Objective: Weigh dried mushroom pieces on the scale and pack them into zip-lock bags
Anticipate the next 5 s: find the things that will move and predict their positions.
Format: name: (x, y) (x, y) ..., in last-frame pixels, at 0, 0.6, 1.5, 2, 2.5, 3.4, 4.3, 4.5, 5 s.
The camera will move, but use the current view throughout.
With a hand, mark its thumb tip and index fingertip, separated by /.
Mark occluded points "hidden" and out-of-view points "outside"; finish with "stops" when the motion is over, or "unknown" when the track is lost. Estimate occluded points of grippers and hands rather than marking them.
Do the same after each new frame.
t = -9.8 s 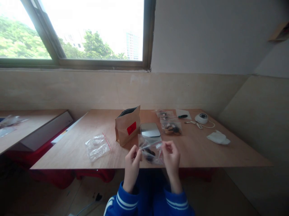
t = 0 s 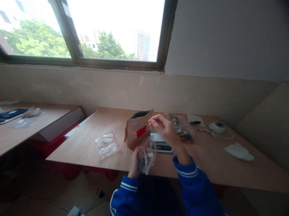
clear zip-lock bag with white label: (147, 155) (150, 154) (152, 159) (154, 157) (153, 154) (148, 152) (144, 152) (144, 152) (149, 151)
dried mushroom pieces: hidden hidden hidden (148, 158) (150, 155) (157, 146) (140, 116) hidden hidden
left hand: (141, 147)/(146, 148) (143, 147)/(143, 145) (141, 164)/(144, 148) (145, 160)/(146, 152) (146, 159)/(147, 150) (141, 156)/(141, 151) (139, 155)/(139, 151) (139, 155)/(139, 151) (144, 155)/(144, 148)
right hand: (151, 120)/(149, 122) (148, 153)/(145, 148) (146, 167)/(143, 154) (150, 161)/(148, 152) (150, 158)/(149, 150) (158, 149)/(157, 143) (138, 116)/(138, 117) (140, 117)/(138, 114) (149, 153)/(148, 151)

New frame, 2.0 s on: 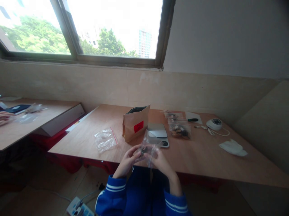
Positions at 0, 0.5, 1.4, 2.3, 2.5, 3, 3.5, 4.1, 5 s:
clear zip-lock bag with white label: (149, 150) (148, 147) (144, 146) (141, 146) (141, 146) (145, 145) (148, 146) (148, 148) (123, 146)
dried mushroom pieces: (144, 151) (145, 149) (153, 141) (137, 112) hidden hidden hidden hidden hidden
dried mushroom pieces: hidden hidden hidden hidden hidden hidden (141, 149) (143, 148) (140, 104)
left hand: (140, 152)/(142, 146) (142, 151)/(143, 144) (138, 149)/(138, 145) (135, 149)/(136, 145) (135, 149)/(136, 145) (140, 148)/(141, 143) (136, 145)/(137, 145) (140, 150)/(138, 142) (109, 146)/(107, 141)
right hand: (145, 154)/(144, 146) (145, 150)/(145, 144) (153, 143)/(153, 138) (135, 112)/(135, 113) (136, 112)/(135, 110) (145, 146)/(144, 145) (144, 148)/(142, 144) (144, 148)/(144, 146) (143, 104)/(142, 104)

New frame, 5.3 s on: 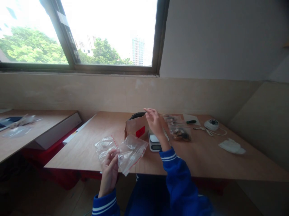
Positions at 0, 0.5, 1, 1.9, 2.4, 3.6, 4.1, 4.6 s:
clear zip-lock bag with white label: (131, 154) (144, 147) (145, 152) (141, 154) (108, 144) (111, 142) stops
zip-lock bag of dried mushrooms: (180, 133) (180, 133) (180, 133) (180, 133) (180, 133) (181, 132) (174, 131) (146, 153)
left hand: (118, 155)/(115, 150) (139, 158)/(134, 152) (135, 151)/(139, 151) (136, 160)/(137, 157) (105, 151)/(102, 150) (109, 154)/(110, 150) (153, 151)/(157, 151) (149, 151)/(149, 155)
right hand: (147, 114)/(144, 111) (156, 147)/(153, 146) (156, 159)/(154, 150) (153, 158)/(151, 152) (168, 153)/(163, 152) (184, 132)/(182, 129) (177, 134)/(176, 133) (152, 153)/(147, 154)

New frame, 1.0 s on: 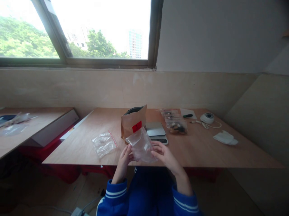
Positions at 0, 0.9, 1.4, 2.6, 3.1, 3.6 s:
clear zip-lock bag with white label: (141, 146) (137, 147) (105, 140) (107, 137) stops
zip-lock bag of dried mushrooms: (176, 127) (176, 127) (176, 127) (177, 126) (170, 124) (142, 146)
left hand: (131, 145)/(135, 145) (132, 153)/(134, 150) (102, 147)/(99, 145) (105, 149)/(107, 145) (149, 145)/(152, 144) (145, 144)/(145, 149)
right hand: (151, 151)/(150, 143) (148, 151)/(147, 145) (163, 145)/(159, 145) (180, 125)/(179, 123) (172, 128)/(172, 127) (147, 147)/(143, 148)

